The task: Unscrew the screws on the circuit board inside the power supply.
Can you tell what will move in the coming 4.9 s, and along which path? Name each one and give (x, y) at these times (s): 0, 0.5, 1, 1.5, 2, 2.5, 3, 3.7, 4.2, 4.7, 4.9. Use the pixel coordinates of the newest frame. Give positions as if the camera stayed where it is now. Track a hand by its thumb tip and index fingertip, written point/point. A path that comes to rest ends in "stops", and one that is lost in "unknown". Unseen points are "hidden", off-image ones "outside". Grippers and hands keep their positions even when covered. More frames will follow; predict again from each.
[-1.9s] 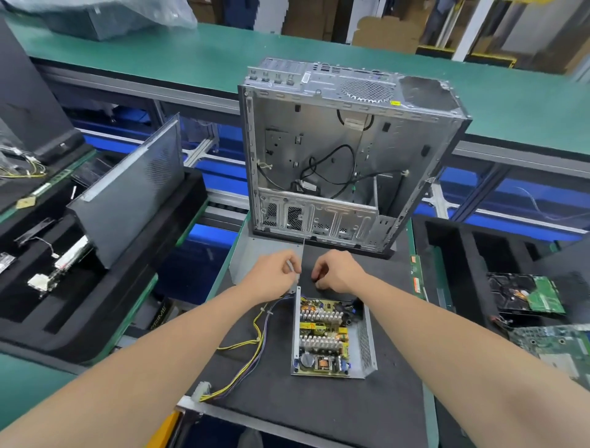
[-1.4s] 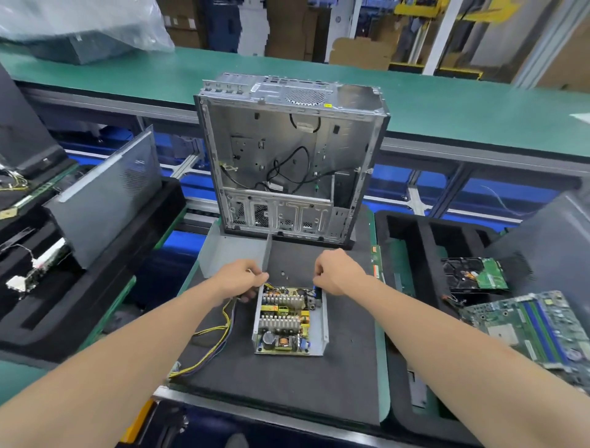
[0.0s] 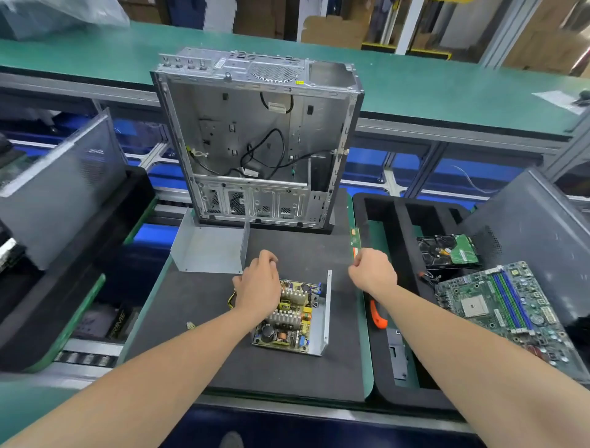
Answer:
orange and black screwdriver: (373, 307) (373, 296) (337, 250) (317, 238) (320, 231) (321, 244) (320, 234) (307, 202) (316, 219) (306, 225) (300, 232)
left hand: (267, 260)/(274, 262) (267, 263)/(276, 263) (275, 260)/(293, 245) (290, 265)/(316, 257) (286, 269)/(315, 256) (286, 268)/(314, 264) (286, 264)/(308, 257) (289, 252)/(284, 255) (270, 258)/(268, 250) (276, 246)/(279, 245) (280, 264)/(290, 261)
right hand: (356, 267)/(357, 267) (373, 293)/(381, 286) (333, 247)/(340, 241) (309, 222)/(321, 216) (315, 216)/(325, 209) (314, 230)/(324, 220) (315, 220)/(325, 209) (302, 187)/(312, 180) (311, 204)/(321, 198) (299, 211)/(313, 204) (292, 217)/(305, 209)

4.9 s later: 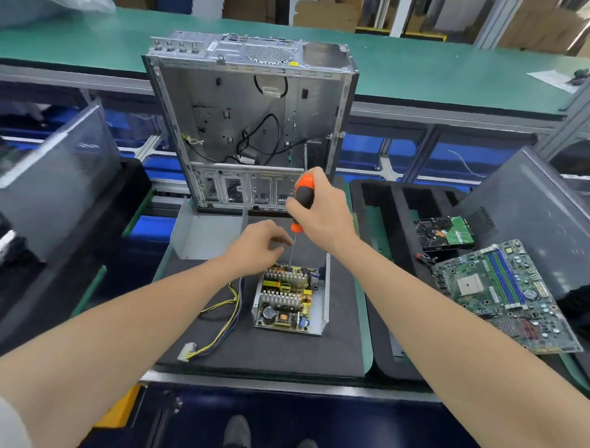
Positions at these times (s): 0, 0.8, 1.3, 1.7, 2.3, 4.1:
orange and black screwdriver: (299, 214) (270, 269) (265, 274) (265, 275) (261, 280) (274, 283)
open power supply with circuit board and wires: (289, 298) (289, 298) (289, 298) (289, 298) (291, 305) (301, 292)
left hand: (280, 247)/(290, 245) (268, 284)/(281, 263) (260, 291)/(278, 282) (259, 291)/(277, 291) (265, 291)/(273, 295) (253, 353)/(265, 320)
right hand: (290, 199)/(303, 192) (258, 261)/(268, 248) (250, 271)/(261, 253) (252, 271)/(263, 253) (253, 292)/(251, 273) (241, 283)/(265, 300)

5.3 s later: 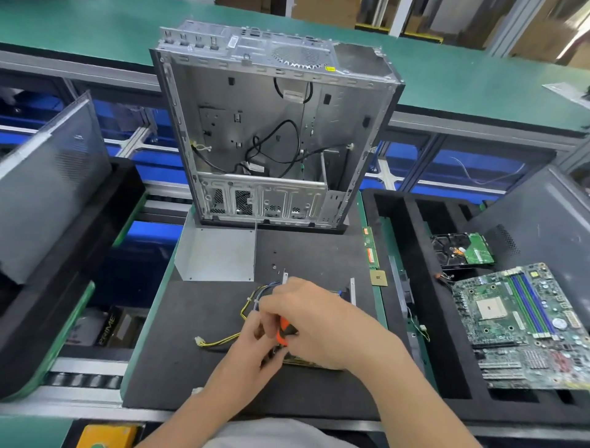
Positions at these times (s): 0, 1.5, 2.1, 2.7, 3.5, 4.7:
orange and black screwdriver: (283, 333) (285, 337) (291, 329) (291, 325) (300, 325) (325, 344)
open power supply with circuit board and wires: (316, 323) (308, 343) (306, 345) (304, 340) (306, 334) (311, 329)
left hand: (283, 351)/(286, 339) (286, 351)/(286, 340) (276, 358)/(288, 333) (277, 362)/(277, 300) (278, 365)/(278, 299) (253, 299)/(251, 299)
right hand: (292, 334)/(275, 333) (300, 329)/(290, 344) (294, 332)/(275, 320) (289, 326)/(284, 310) (294, 310)/(293, 306) (320, 325)/(322, 323)

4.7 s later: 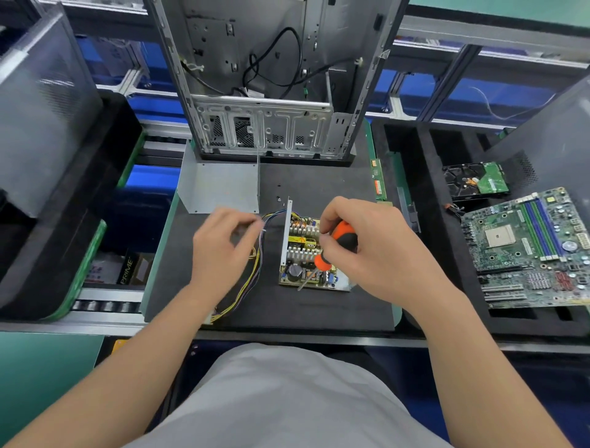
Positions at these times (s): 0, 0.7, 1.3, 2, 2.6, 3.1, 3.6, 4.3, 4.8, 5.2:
orange and black screwdriver: (329, 254) (358, 248) (374, 255) (365, 266) (365, 267) (357, 261) (355, 250) (354, 265) (352, 255) (349, 256)
left hand: (257, 224)/(256, 224) (284, 196)/(276, 188) (297, 186)/(288, 177) (317, 280)/(337, 258) (310, 284)/(341, 276) (337, 284)/(332, 279) (333, 280)/(332, 268) (332, 277)/(330, 274) (332, 275)/(330, 268) (332, 277)/(328, 274)
right hand: (324, 237)/(325, 235) (353, 236)/(358, 233) (376, 240)/(381, 241) (366, 250)/(372, 249) (365, 249)/(369, 249) (342, 235)/(362, 242) (336, 248)/(350, 240) (341, 232)/(367, 230) (340, 259)/(340, 239) (354, 258)/(336, 244)

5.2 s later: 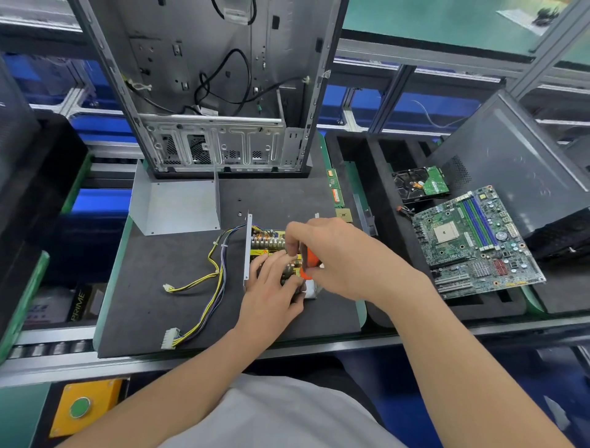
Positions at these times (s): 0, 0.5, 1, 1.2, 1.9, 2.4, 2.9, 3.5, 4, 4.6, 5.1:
orange and black screwdriver: (309, 264) (313, 268) (319, 274) (316, 274) (311, 271) (318, 270) (312, 270) (312, 269) (319, 269) (320, 272) (322, 274)
left hand: (297, 286)/(294, 283) (298, 287)/(294, 287) (298, 289)/(295, 288) (298, 287)/(295, 285) (298, 287)/(294, 286) (298, 288)/(295, 287) (297, 287)/(295, 285) (291, 301)/(297, 285) stops
right hand: (314, 266)/(295, 253) (307, 248)/(311, 241) (311, 254)/(330, 246) (307, 259)/(310, 247) (305, 250)/(307, 243) (304, 240)/(328, 242) (296, 247)/(318, 242) (303, 250)/(310, 244) (316, 247)/(320, 246) (317, 249)/(321, 249) (320, 251)/(324, 253)

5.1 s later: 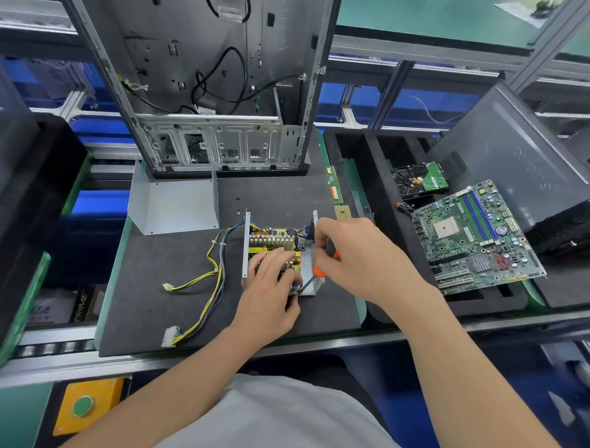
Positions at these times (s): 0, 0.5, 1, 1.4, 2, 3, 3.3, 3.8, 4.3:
right hand: (318, 247)/(321, 249) (319, 246)/(324, 247) (320, 256)/(318, 254) (319, 258)/(319, 256) (325, 258)/(326, 257) (328, 259)/(328, 257) (326, 260)/(328, 258) (322, 260)/(325, 258) (320, 260)/(323, 259)

